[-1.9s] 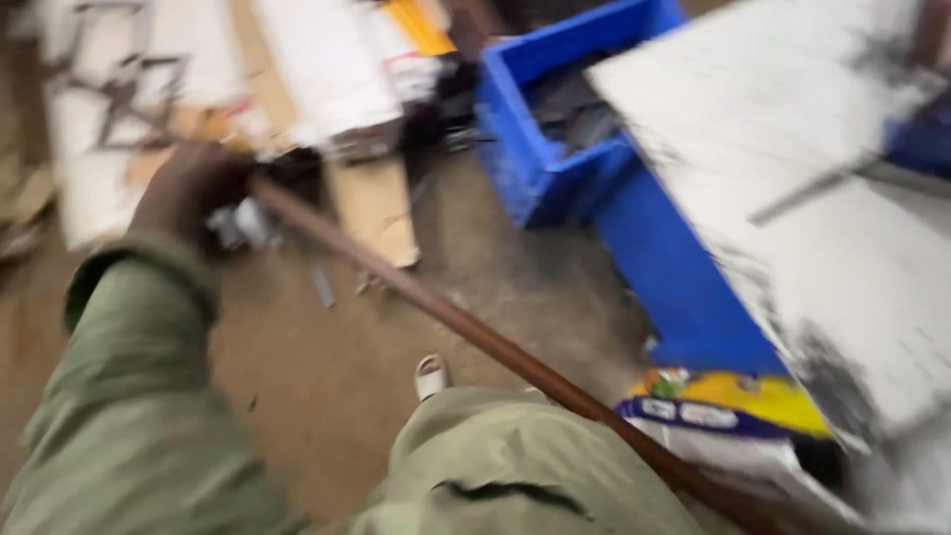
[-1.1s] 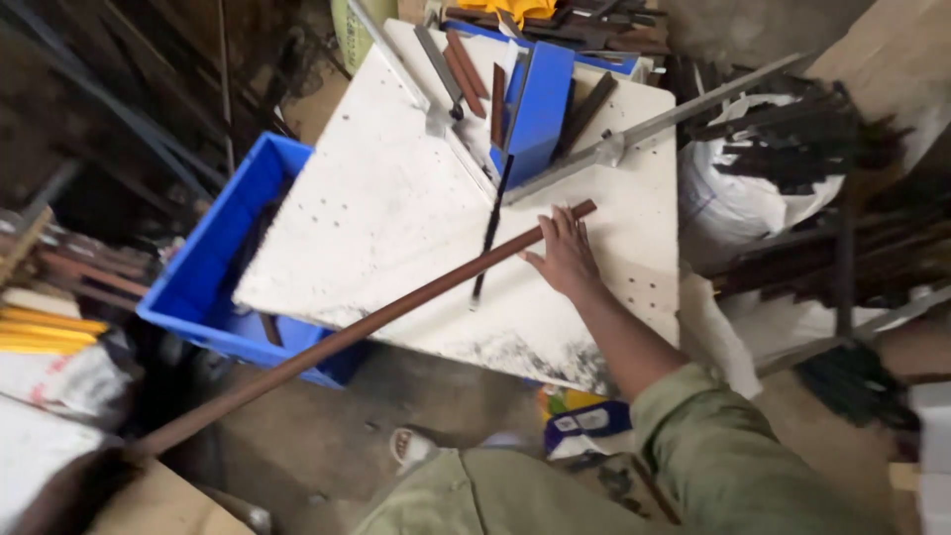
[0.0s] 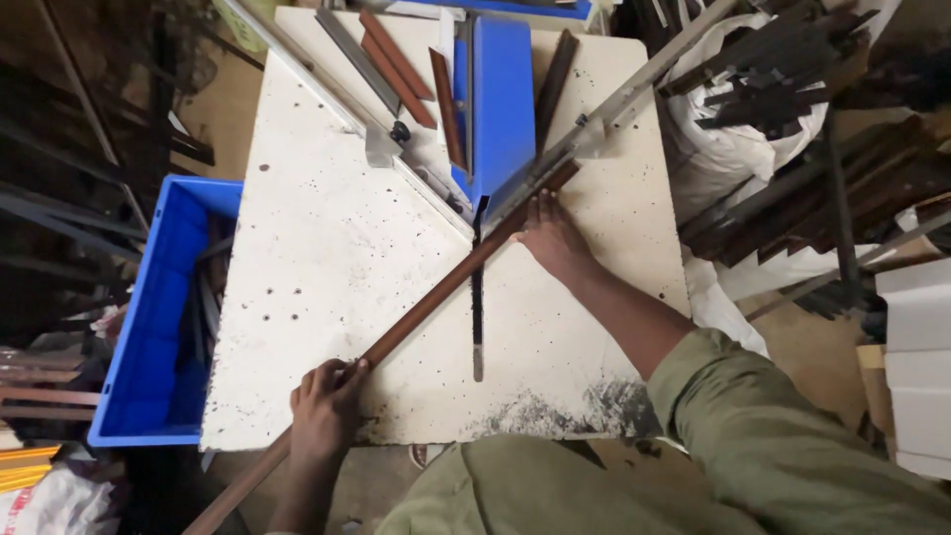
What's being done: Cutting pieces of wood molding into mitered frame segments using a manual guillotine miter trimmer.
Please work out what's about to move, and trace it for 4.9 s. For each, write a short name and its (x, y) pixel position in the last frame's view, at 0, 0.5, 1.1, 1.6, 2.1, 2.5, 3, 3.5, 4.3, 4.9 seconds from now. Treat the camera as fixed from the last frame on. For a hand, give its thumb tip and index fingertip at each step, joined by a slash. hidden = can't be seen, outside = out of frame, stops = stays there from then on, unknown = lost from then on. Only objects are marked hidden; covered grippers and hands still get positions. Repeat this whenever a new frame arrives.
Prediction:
long brown wood molding strip: (383, 348) (341, 373) (278, 421) (386, 417) (367, 366) (376, 342) (342, 359) (286, 417) (358, 355) (338, 366)
short brown mitered molding piece: hidden hidden (523, 233) (553, 301) (553, 301) (553, 301) (553, 301) (554, 299) (573, 327) (573, 327)
short brown mitered molding piece: hidden hidden hidden hidden hidden hidden hidden (523, 282) (550, 301) (550, 301)
left hand: (349, 394)/(363, 358) (345, 397)/(353, 351) (334, 380)/(349, 348) (418, 399)/(433, 370) (357, 386)/(367, 359) (373, 356)/(382, 330) (372, 347)/(382, 319) (368, 354)/(379, 327) (347, 374)/(355, 349) (360, 358)/(368, 335)
right hand: (513, 236)/(537, 196) (509, 228)/(530, 192) (510, 262)/(513, 216) (485, 331)/(467, 312) (507, 245)/(518, 216) (519, 223)/(533, 192) (512, 219)/(534, 181) (525, 306)/(532, 267) (518, 229)/(526, 201) (512, 229)/(536, 184)

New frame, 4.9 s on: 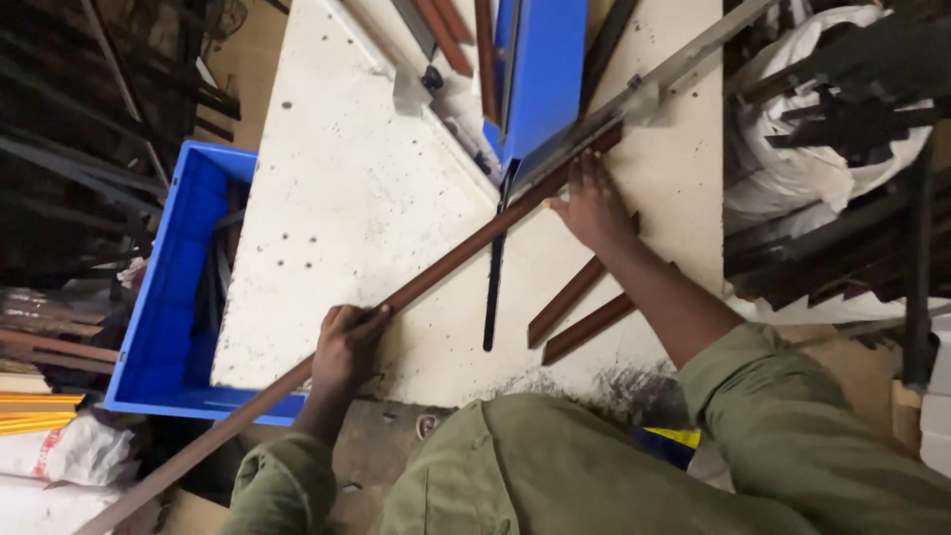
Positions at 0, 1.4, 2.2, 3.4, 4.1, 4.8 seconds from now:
long brown wood molding strip: (357, 330) (385, 322) (330, 339) (386, 317) (338, 329) (296, 385)
left hand: (379, 326)/(389, 303) (369, 344)/(384, 320) (372, 321)/(382, 305) (371, 347)/(369, 324) (358, 328)/(364, 319) (391, 328)/(383, 330)
right hand: (546, 203)/(578, 156) (550, 215)/(563, 179) (541, 194)/(572, 146) (546, 219)/(567, 177) (554, 190)/(573, 153) (551, 281)/(564, 253)

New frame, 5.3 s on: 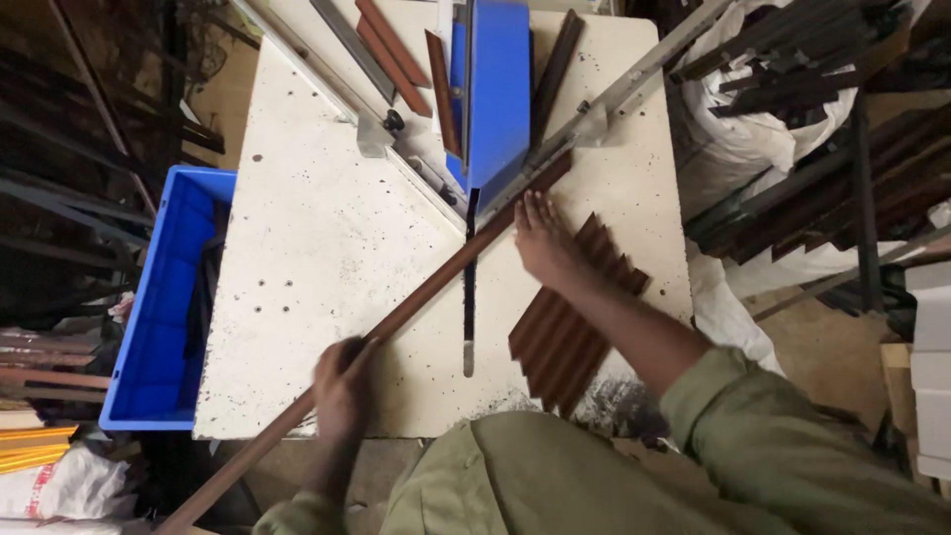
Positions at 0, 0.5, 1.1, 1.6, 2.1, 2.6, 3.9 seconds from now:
long brown wood molding strip: (369, 345) (354, 348) (267, 410) (314, 399) (361, 352) (327, 360) (367, 343)
short brown mitered molding piece: hidden hidden (518, 196) (540, 292) stops
left hand: (365, 361)/(374, 337) (349, 366)/(356, 347) (356, 346)/(360, 333) (426, 321)/(434, 309) (341, 376)/(348, 353) (352, 355)/(354, 336) (377, 347)/(389, 326)
right hand: (514, 240)/(522, 201) (525, 223)/(526, 189) (518, 203)/(528, 174) (488, 300)/(497, 260) (524, 226)/(530, 190) (512, 212)/(539, 169) (514, 226)/(530, 189)

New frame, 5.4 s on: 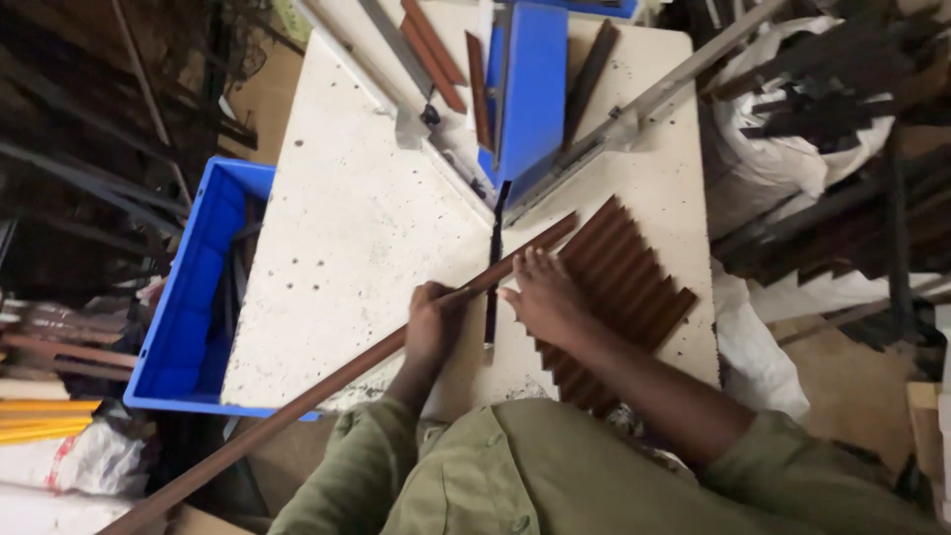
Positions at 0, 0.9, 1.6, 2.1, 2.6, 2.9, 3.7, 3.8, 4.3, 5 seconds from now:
long brown wood molding strip: (345, 376) (400, 314) (342, 351) (441, 307) (484, 256) (486, 250) (434, 293) (458, 289) (527, 227) (548, 203)
short brown mitered molding piece: hidden hidden (555, 219) (568, 256) stops
left hand: (461, 304)/(469, 290) (388, 334)/(393, 316) (388, 330)/(392, 316) (478, 289)/(489, 271) (401, 328)/(412, 302) (410, 318)/(412, 301) (413, 322)/(418, 306) (431, 315)/(434, 301) (425, 267)/(420, 247) (339, 319)/(333, 298)
right hand: (504, 289)/(523, 253) (539, 223)/(563, 186) (531, 250)/(541, 205) (509, 276)/(531, 236) (546, 226)/(569, 186) (543, 218)/(568, 178) (608, 254)/(570, 237) (621, 290)/(581, 267) (529, 247)/(539, 212) (543, 220)/(569, 177)

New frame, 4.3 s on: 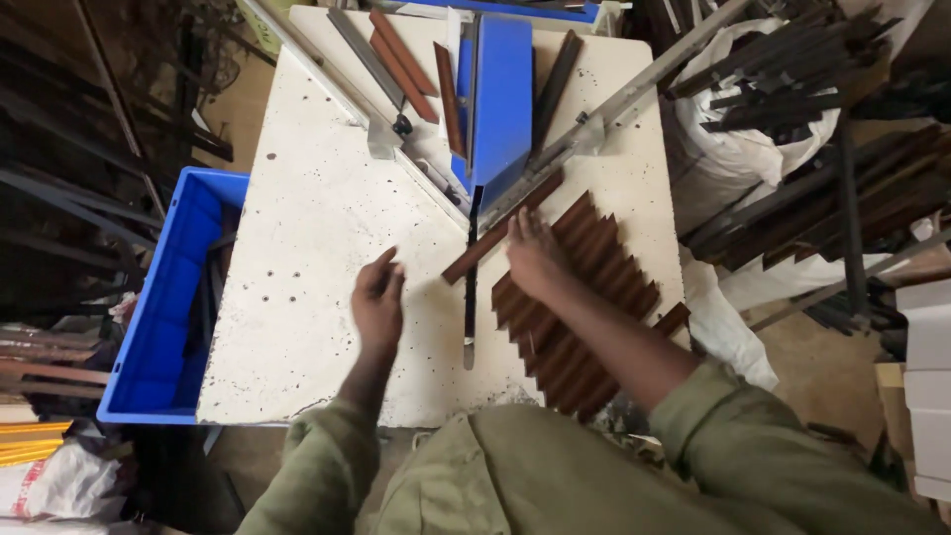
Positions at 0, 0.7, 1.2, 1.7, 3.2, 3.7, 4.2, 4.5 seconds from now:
long brown wood molding strip: (504, 227) (507, 204) (510, 195) (502, 221) (379, 200) (372, 196) (246, 289) (230, 294)
short brown mitered molding piece: (541, 247) (541, 247) (541, 247) (541, 247) (541, 247) (538, 228) (505, 202) (433, 235)
left hand: (402, 270)/(397, 250) (315, 325)/(308, 304) (314, 310)/(310, 286) (313, 333)/(306, 309) (446, 203)/(420, 163) (446, 214)/(418, 159) (377, 278)/(364, 249) (436, 257)/(417, 227)
right hand: (506, 247)/(515, 212) (519, 219)/(544, 176) (517, 214)/(541, 173) (585, 176)/(565, 171) (625, 284)/(623, 257) (585, 192)/(566, 169) (570, 209)/(566, 193) (506, 262)/(497, 246)

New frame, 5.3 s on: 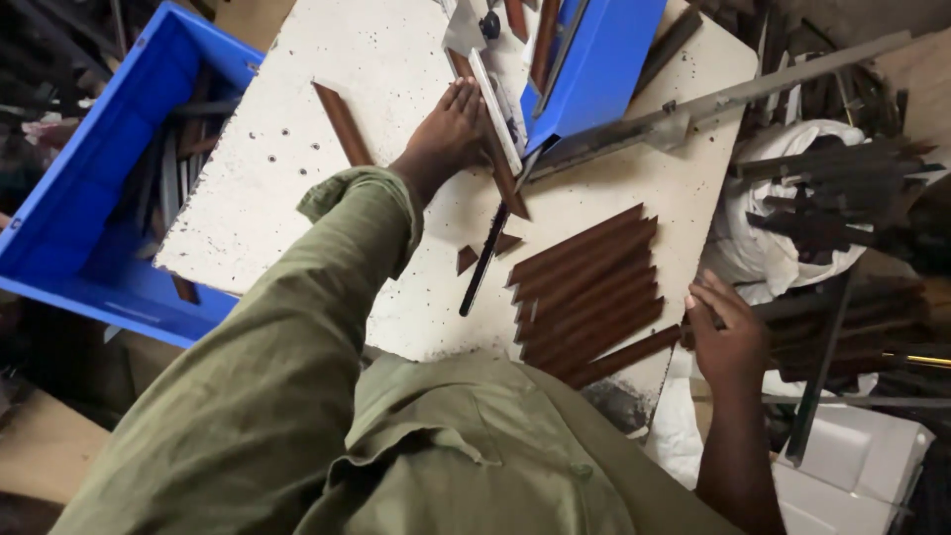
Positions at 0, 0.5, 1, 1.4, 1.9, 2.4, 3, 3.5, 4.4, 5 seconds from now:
long brown wood molding strip: (351, 146) (351, 146) (341, 187) stops
short brown mitered molding piece: (575, 245) (575, 245) (575, 245) (575, 245) (560, 257) (454, 183) (474, 154) (470, 124) (422, 164) (336, 221)
short brown mitered molding piece: hidden hidden hidden hidden hidden hidden hidden hidden (558, 224) (471, 189)
short brown mitered molding piece: (487, 135) (481, 129) (365, 178) (365, 180) (355, 181) stops
left hand: (492, 165)/(479, 90) (487, 172)/(480, 98) (385, 200)/(382, 174) (382, 196)/(382, 173) (483, 331)/(492, 310) (456, 211)/(446, 170) (470, 185)/(464, 122) (479, 163)/(464, 93) (446, 195)/(439, 188) (456, 202)/(464, 165)
right hand: (688, 299)/(694, 284) (633, 297)/(636, 281) (478, 304)/(486, 254) (502, 291)/(503, 264) (609, 237)/(605, 225) (526, 233)/(531, 210) (646, 315)/(655, 298) (653, 325)/(659, 306) (597, 267)/(600, 241) (547, 284)/(553, 258)

